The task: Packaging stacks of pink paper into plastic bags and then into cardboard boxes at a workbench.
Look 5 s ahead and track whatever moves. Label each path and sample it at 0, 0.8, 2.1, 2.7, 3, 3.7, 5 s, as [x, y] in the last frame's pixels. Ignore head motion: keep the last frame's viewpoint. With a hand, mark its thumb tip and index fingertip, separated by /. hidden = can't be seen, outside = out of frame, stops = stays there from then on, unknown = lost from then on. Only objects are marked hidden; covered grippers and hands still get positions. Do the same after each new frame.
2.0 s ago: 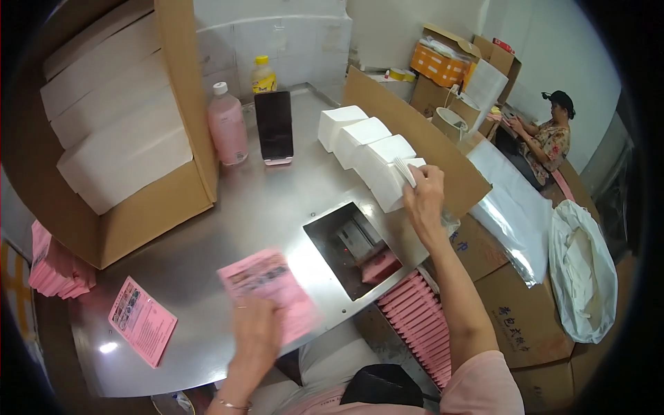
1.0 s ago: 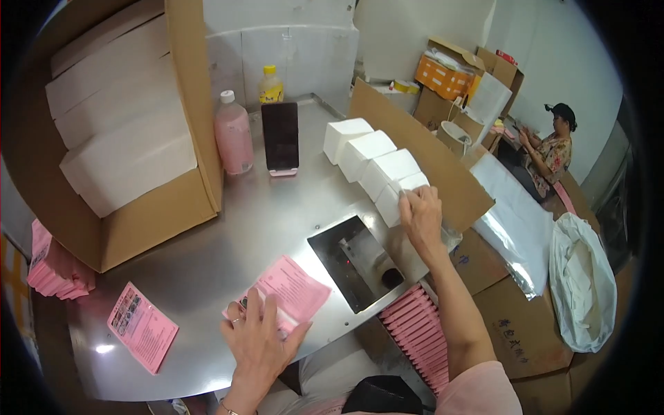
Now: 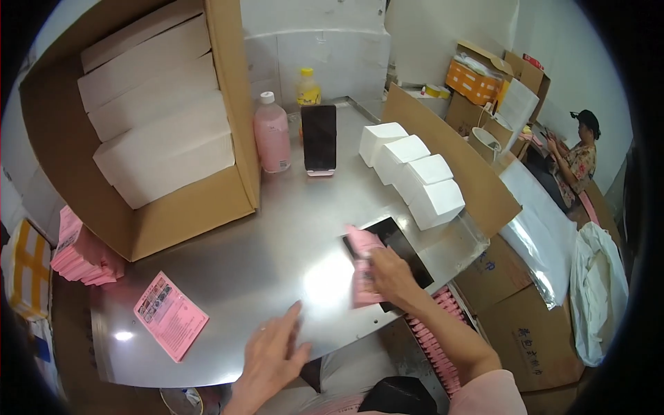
pink printed tissue wrapper: [365, 267] [406, 276] hidden hidden hidden hidden hidden
pink printed tissue wrapper: [171, 315] [229, 295] [324, 290] [338, 302] [331, 301] [396, 257] hidden
pink printed tissue wrapper: hidden [173, 314] [173, 314] [173, 314] [173, 314] [175, 309] [326, 299]
small bunch of white tissues: hidden [428, 198] [320, 293] hidden hidden hidden hidden
small bunch of white tissues: hidden hidden hidden [442, 204] [334, 308] hidden hidden
small bunch of white tissues: hidden hidden hidden hidden hidden [430, 214] [315, 302]
left hand: [311, 343]/[305, 305] [229, 323]/[228, 318] [335, 319]/[319, 293] [331, 325]/[326, 301] [324, 330]/[319, 287] [165, 329]/[161, 317] [329, 319]/[318, 293]
right hand: [364, 271]/[365, 265] [428, 205]/[431, 198] [430, 215]/[435, 208] [436, 220]/[435, 204] [337, 330]/[325, 320] [428, 218]/[434, 216] [424, 230]/[433, 218]

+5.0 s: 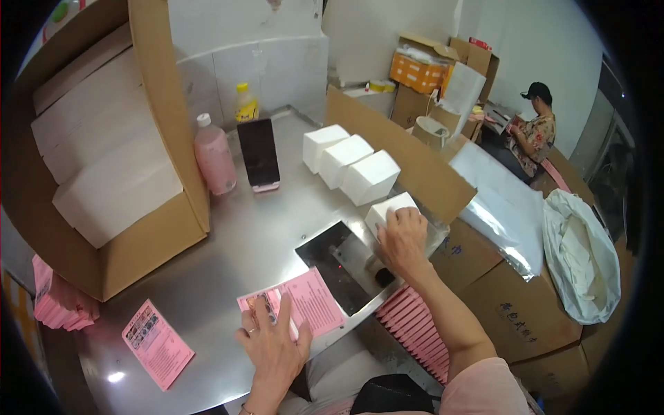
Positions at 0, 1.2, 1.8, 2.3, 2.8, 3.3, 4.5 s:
pink printed tissue wrapper: [292, 310] [299, 304] [355, 256] hidden hidden hidden hidden
pink printed tissue wrapper: [158, 343] hidden [161, 341] [310, 313] [284, 315] [303, 310] [345, 255]
thin stack of pink wrappers: [158, 343] hidden [161, 341] [162, 348] [162, 348] [162, 348] [172, 342]
small bunch of white tissues: hidden hidden hidden [357, 232] [282, 305] hidden hidden
left hand: [300, 329]/[285, 306] [305, 346]/[279, 296] [163, 357]/[147, 347] [307, 347]/[305, 327] [302, 336]/[280, 306] [316, 332]/[294, 314] [194, 362]/[178, 340]
right hand: [380, 229]/[387, 217] [287, 327]/[284, 314] [377, 230]/[383, 226] [370, 258]/[364, 238] [329, 301]/[325, 286] [386, 226]/[389, 225] [355, 260]/[360, 256]

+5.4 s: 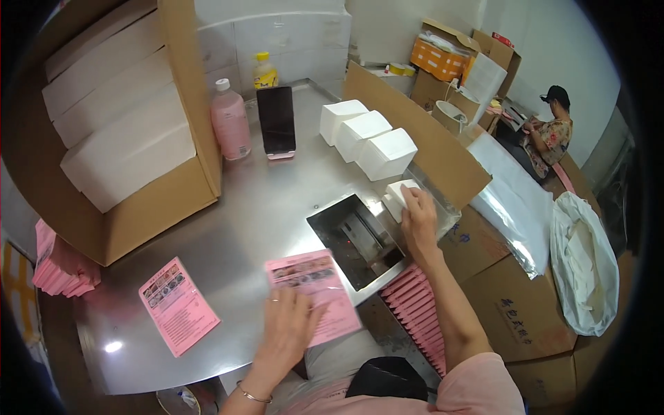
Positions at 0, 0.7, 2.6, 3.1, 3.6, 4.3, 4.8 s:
pink printed tissue wrapper: [312, 297] [296, 275] hidden hidden hidden hidden hidden
pink printed tissue wrapper: [179, 306] [179, 306] [184, 310] [181, 290] [297, 277] [285, 275] [303, 279]
small bunch of white tissues: [399, 194] [289, 280] hidden hidden hidden hidden hidden
small bunch of white tissues: hidden hidden [382, 144] [378, 149] [304, 310] [274, 280] hidden
left hand: [316, 312]/[302, 306] [306, 302]/[287, 274] [184, 325]/[179, 324] [183, 311]/[180, 311] [301, 325]/[283, 286] [306, 299]/[281, 274] [310, 302]/[296, 288]
right hand: [399, 213]/[394, 196] [390, 212]/[396, 200] [391, 153]/[389, 142] [381, 155]/[384, 154] [321, 334]/[297, 328] [380, 159]/[383, 155] [386, 159]/[384, 154]

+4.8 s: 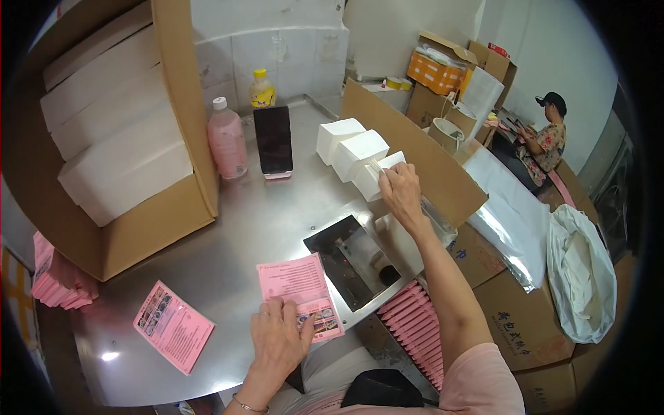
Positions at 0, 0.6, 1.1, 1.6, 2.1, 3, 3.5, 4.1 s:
pink printed tissue wrapper: [300, 299] [286, 275] [357, 248] hidden hidden hidden hidden hidden
clear plastic bag: hidden hidden hidden [502, 210] [498, 184] [169, 298] [171, 278] [168, 291]
left hand: [307, 321]/[293, 307] [306, 321]/[292, 282] [193, 336]/[177, 318] [160, 342]/[146, 321] [150, 360]/[139, 339] [206, 334]/[183, 306] [179, 285]/[166, 272] [181, 300]/[181, 293]
right hand: [383, 178]/[382, 173] [293, 291]/[289, 281] [423, 240]/[423, 231] [482, 197]/[488, 198] [505, 165]/[502, 171] [253, 326]/[236, 291] [224, 274]/[214, 248] [231, 302]/[223, 289]

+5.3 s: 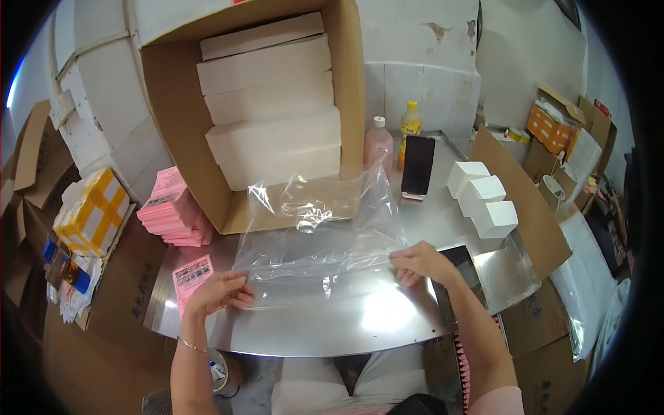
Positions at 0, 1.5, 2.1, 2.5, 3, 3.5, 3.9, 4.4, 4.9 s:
clear plastic bag: [322, 237] [420, 295] stops
row of pink tissue packs: hidden outside outside outside outside outside outside outside [475, 406]
left hand: [240, 280]/[244, 273] outside outside outside/[481, 411] outside [466, 396]/[474, 360] [468, 395]/[486, 357] [465, 403]/[488, 366] [442, 408]/[453, 351]

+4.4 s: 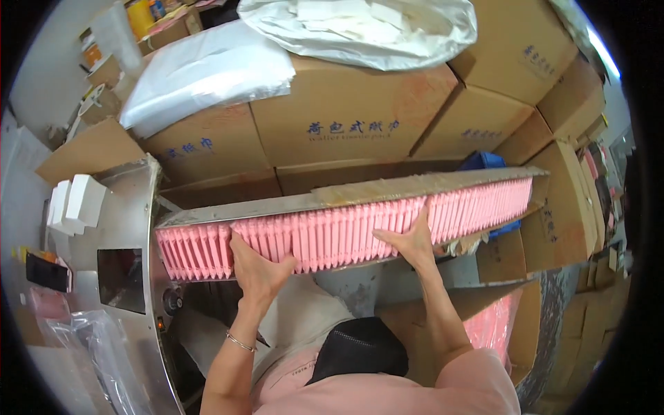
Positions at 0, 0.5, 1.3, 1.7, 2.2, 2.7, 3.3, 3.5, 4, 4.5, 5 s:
clear plastic bag: [104, 358] [104, 358] [104, 358] [90, 402] [96, 406] [103, 366] stops
row of pink tissue packs: [330, 237] [267, 268] [126, 405] [116, 409] [115, 411] [93, 351] stops
row of pink tissue packs: [482, 207] [482, 207] [482, 207] [482, 207] [482, 207] [482, 207] [482, 207] [482, 207] [459, 223] [427, 217] [366, 225]
left hand: [281, 256]/[234, 228] [236, 338]/[160, 325] outside outside outside unknown
right hand: [376, 233]/[415, 201] [357, 248]/[381, 181] [115, 355]/[124, 331] [102, 343]/[94, 301] [122, 340]/[106, 328] [122, 341]/[121, 335] [263, 244]/[255, 218] [492, 167]/[500, 160] [521, 190]/[525, 184] [499, 188]/[510, 187] [468, 193]/[474, 185]

